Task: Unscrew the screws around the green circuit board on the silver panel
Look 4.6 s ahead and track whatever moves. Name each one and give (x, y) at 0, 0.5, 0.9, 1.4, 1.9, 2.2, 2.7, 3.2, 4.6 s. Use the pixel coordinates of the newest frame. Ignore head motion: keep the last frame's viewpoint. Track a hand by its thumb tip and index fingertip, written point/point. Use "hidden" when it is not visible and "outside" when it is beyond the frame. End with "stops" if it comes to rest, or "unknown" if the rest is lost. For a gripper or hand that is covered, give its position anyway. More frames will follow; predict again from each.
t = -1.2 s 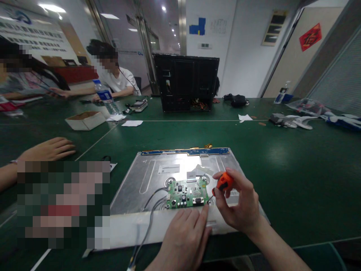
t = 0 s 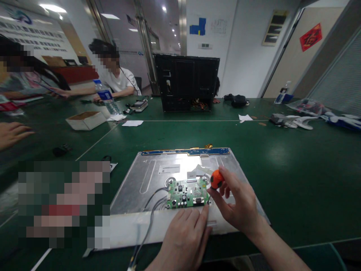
orange and black screwdriver: (216, 180) (219, 182) (219, 181) (216, 182) (218, 181) (223, 185) (218, 182) stops
right hand: (213, 189)/(220, 169) (212, 191)/(220, 172) (215, 190)/(224, 169) (212, 191)/(218, 170) (216, 191)/(222, 174) (214, 192)/(227, 176) (217, 189)/(220, 173) (217, 191)/(225, 170) (216, 189)/(226, 169)

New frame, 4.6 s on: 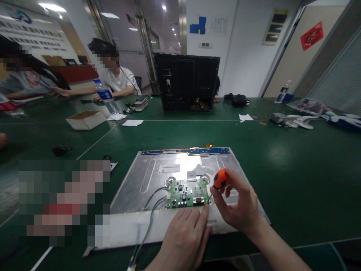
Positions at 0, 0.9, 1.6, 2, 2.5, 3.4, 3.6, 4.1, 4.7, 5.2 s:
orange and black screwdriver: (220, 180) (221, 182) (225, 184) (220, 183) (223, 184) (226, 184) (225, 185) (223, 181) (220, 182) (226, 185)
right hand: (216, 188)/(226, 169) (218, 189)/(222, 172) (215, 192)/(229, 178) (217, 190)/(221, 173) (214, 193)/(225, 177) (214, 192)/(231, 175) (216, 191)/(230, 177) (220, 191)/(228, 171) (217, 188)/(224, 169) (217, 192)/(230, 177)

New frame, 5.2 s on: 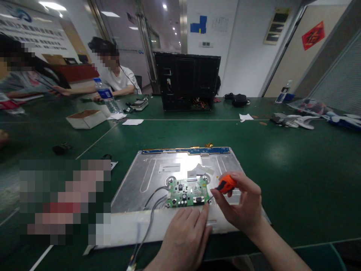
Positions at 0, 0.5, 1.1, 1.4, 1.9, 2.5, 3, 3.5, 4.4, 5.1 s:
orange and black screwdriver: (226, 184) (223, 182) (225, 184) (223, 181) (224, 184) (225, 182) (223, 180) stops
right hand: (217, 192)/(231, 177) (221, 190)/(228, 169) (217, 190)/(230, 175) (220, 189)/(227, 167) (215, 191)/(228, 170) (219, 190)/(229, 169) (217, 188)/(225, 166) (220, 187)/(229, 161) (218, 188)/(227, 166) (220, 189)/(225, 166)

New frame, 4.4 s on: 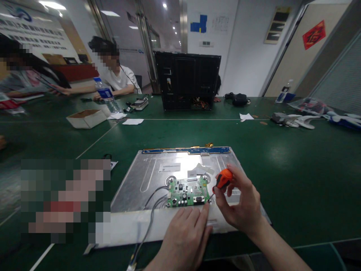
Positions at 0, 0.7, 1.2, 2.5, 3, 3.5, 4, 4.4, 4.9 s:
orange and black screwdriver: (223, 180) (222, 178) (222, 179) (221, 177) (219, 176) (219, 174) (220, 175) (220, 176) (222, 176)
left hand: (207, 224)/(211, 207) (207, 224)/(211, 206) (207, 224)/(210, 206) (201, 213)/(206, 209) (203, 202)/(210, 200) stops
right hand: (218, 188)/(228, 166) (220, 188)/(226, 166) (219, 189)/(226, 168) (216, 187)/(228, 168) (214, 185)/(224, 166) (215, 183)/(221, 161) (215, 184)/(216, 161) (212, 184)/(216, 162) (213, 185)/(221, 162)

